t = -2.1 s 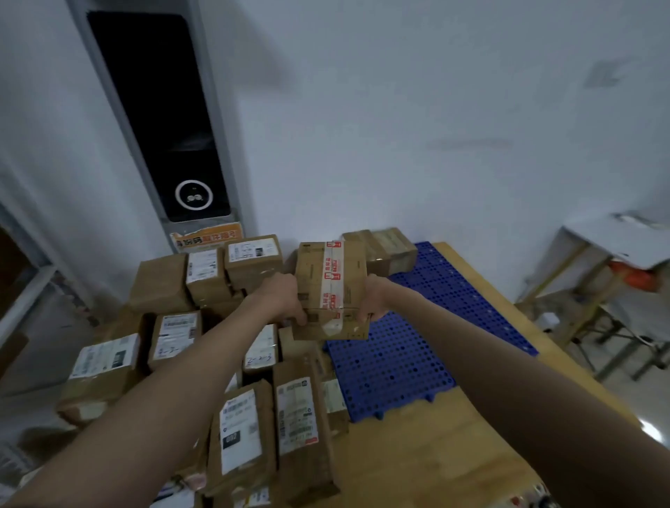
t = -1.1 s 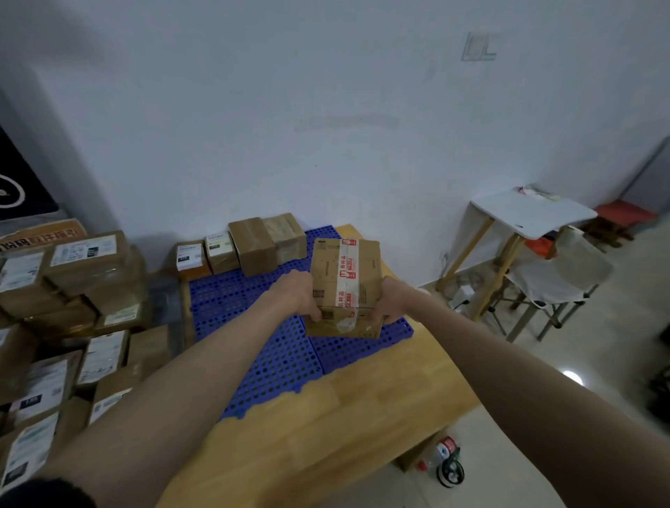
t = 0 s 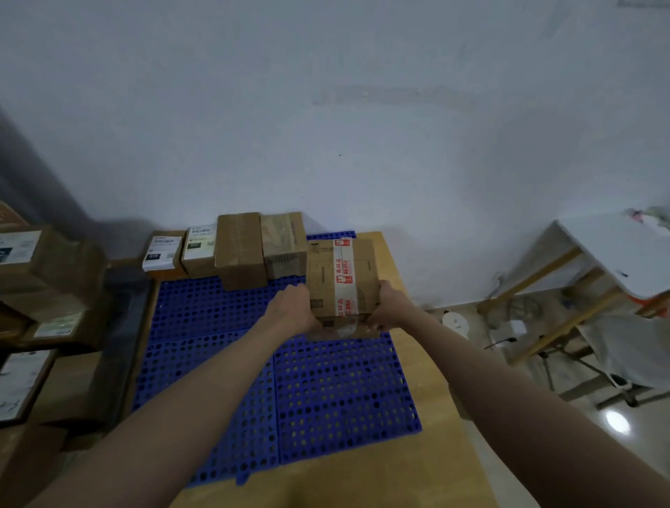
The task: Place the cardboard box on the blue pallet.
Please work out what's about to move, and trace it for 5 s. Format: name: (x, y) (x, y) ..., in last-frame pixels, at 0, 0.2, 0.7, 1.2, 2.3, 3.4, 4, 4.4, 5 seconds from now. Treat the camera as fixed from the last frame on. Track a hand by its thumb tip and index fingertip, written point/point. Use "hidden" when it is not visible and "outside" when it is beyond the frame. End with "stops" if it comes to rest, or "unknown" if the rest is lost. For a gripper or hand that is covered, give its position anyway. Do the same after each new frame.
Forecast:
cardboard box with red-printed tape: (341, 285) (350, 271) (341, 246) (340, 240) (335, 243) stops
left hand: (322, 327)/(304, 304) (339, 309)/(318, 291) (333, 276)/(314, 262) (331, 267)/(316, 254) (322, 287)/(308, 272) outside outside outside outside
right hand: (370, 324)/(377, 287) (377, 307)/(382, 274) (363, 275)/(366, 247) (354, 264)/(363, 241) (367, 266)/(368, 255) (48, 438)/(67, 397) outside outside outside

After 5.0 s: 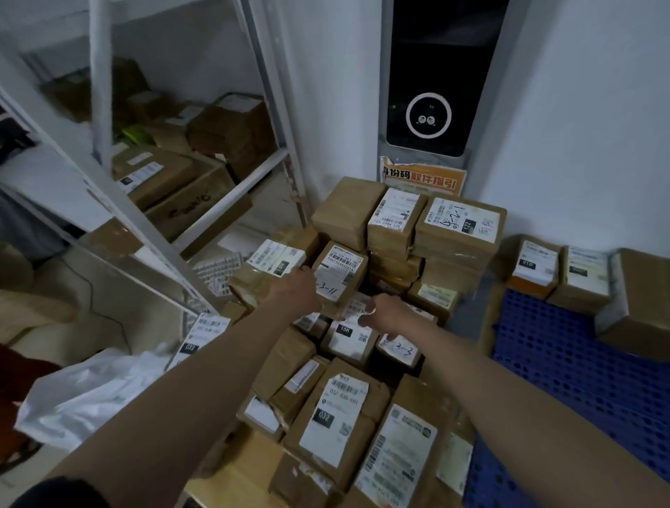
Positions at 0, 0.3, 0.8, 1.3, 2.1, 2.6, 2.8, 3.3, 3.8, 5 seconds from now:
small cardboard box marked 4-3-11: (338, 278) (338, 276) (342, 281) (355, 291) (438, 323) (553, 342) (559, 333) (538, 305) stops
left hand: (317, 303)/(306, 279) (322, 303)/(310, 272) (330, 304)/(321, 287) (332, 333)/(331, 302) (415, 364)/(404, 314) (544, 387)/(517, 336) (557, 369)/(520, 319) (534, 335)/(509, 299) (513, 339)/(497, 309) (427, 406)/(414, 359)
right hand: (359, 320)/(370, 311) (342, 308)/(350, 294) (338, 312)/(350, 296) (317, 321)/(367, 297) (422, 364)/(471, 340) (554, 383)/(588, 364) (559, 366)/(591, 351) (546, 336)/(567, 319) (552, 347)/(575, 325) (516, 428)/(529, 414)

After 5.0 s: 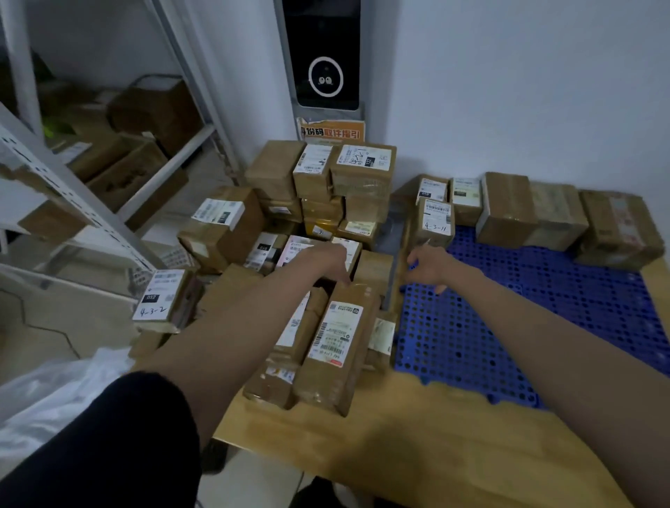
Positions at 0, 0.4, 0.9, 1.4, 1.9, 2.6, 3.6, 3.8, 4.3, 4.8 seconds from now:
long cardboard box with white label: (337, 346) (337, 346) (337, 346) (344, 340) (360, 353) (426, 326) (608, 321) (630, 326) outside (663, 310)
left hand: (350, 285)/(339, 260) (308, 328)/(307, 310) (289, 370)/(276, 365) (308, 395)/(296, 390) (331, 410)/(331, 378) (396, 390)/(416, 348) (614, 386)/(607, 335) (640, 390)/(617, 338) outside outside/(660, 326)
right hand: (404, 277)/(416, 273) (351, 325)/(362, 328) (331, 368)/(338, 345) (320, 384)/(336, 372) (347, 415)/(350, 381) (428, 407)/(430, 362) (651, 396)/(648, 351) outside outside outside

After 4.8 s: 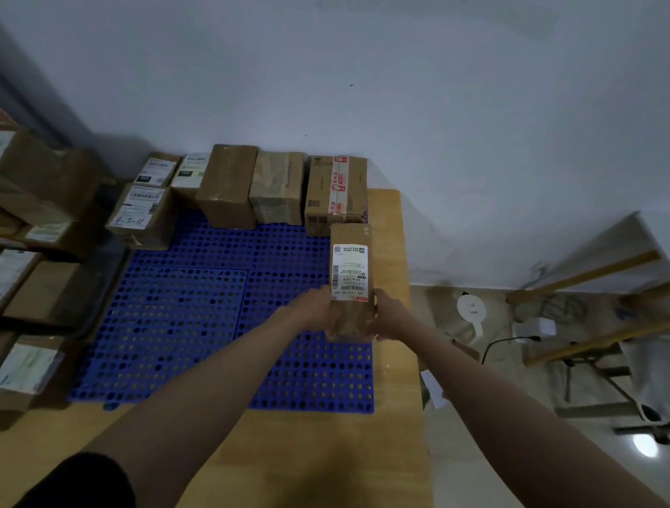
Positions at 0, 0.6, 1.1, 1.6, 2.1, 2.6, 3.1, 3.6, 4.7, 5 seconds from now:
small cardboard box with yellowish label: (33, 372) (33, 372) (33, 372) (33, 372) (33, 372) (33, 372) (33, 372) (28, 371) (12, 380) outside
left hand: (337, 342)/(332, 301) (334, 330)/(328, 270) (333, 331)/(328, 269) (300, 326)/(296, 259) (112, 360)/(110, 326) outside outside outside outside outside
right hand: (364, 332)/(371, 297) (358, 323)/(369, 289) (352, 322)/(369, 288) (356, 318)/(353, 279) (201, 329)/(201, 293) (55, 384)/(75, 353) (1, 418)/(19, 392) (19, 403)/(57, 355) outside/(49, 384) outside/(37, 374)

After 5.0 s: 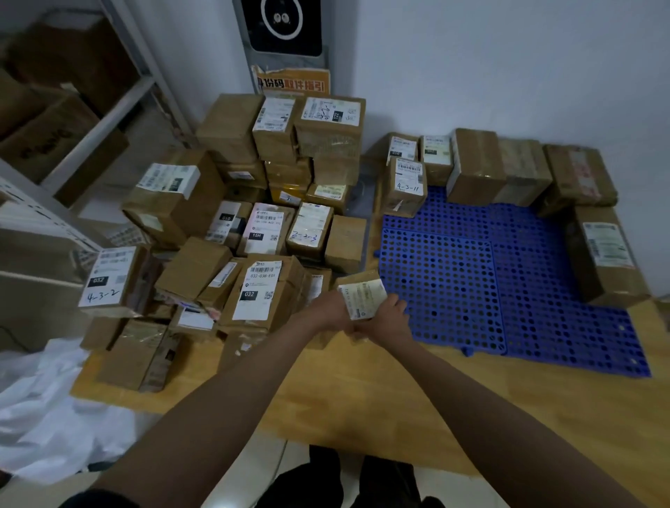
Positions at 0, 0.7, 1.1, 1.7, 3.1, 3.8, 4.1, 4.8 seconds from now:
small cardboard box with yellowish label: (361, 300) (415, 255) (423, 251) (416, 245) (503, 257) (546, 252) (548, 255) (544, 239)
small cardboard box with 070 label: (347, 242) (347, 242) (349, 234) (352, 231) (455, 244) (488, 239) (487, 250) (487, 239)
left hand: (352, 332)/(356, 312) (370, 256)/(344, 235) (371, 256)/(337, 232) (375, 255)/(340, 228) (467, 254)/(438, 230) (527, 273)/(471, 223) (506, 259)/(468, 230) (538, 273)/(465, 234)
right hand: (346, 327)/(387, 302) (400, 269)/(439, 257) (411, 269)/(445, 258) (400, 261)/(439, 252) (474, 258)/(515, 269) (527, 259)/(551, 263) (529, 257)/(555, 266) (519, 251)/(554, 253)

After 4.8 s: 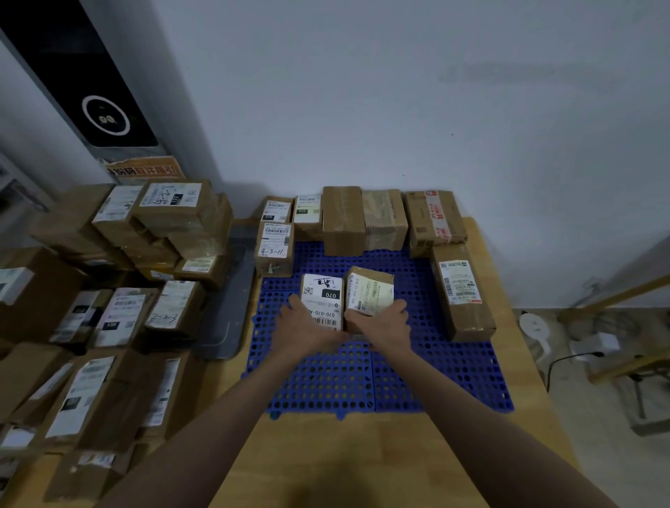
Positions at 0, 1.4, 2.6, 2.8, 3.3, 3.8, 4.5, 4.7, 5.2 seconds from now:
small cardboard box with yellowish label: (368, 296) (305, 224) (303, 240) stops
small cardboard box with 070 label: (321, 302) (259, 287) (257, 296) (259, 297) (269, 284) stops
left hand: (354, 335)/(298, 300) (281, 305)/(241, 287) (277, 314)/(241, 294) (278, 316)/(243, 295) (287, 305)/(252, 282) (286, 304)/(252, 281) (256, 250)/(247, 250) (255, 250)/(252, 248) (261, 254)/(255, 251)
right hand: (346, 312)/(390, 305) (291, 237)/(328, 232) (294, 268)/(325, 255) (308, 277)/(335, 264) (325, 303)/(351, 287) (320, 305)/(345, 287) (303, 276)/(313, 269) (298, 270)/(307, 263) (309, 277)/(319, 267)

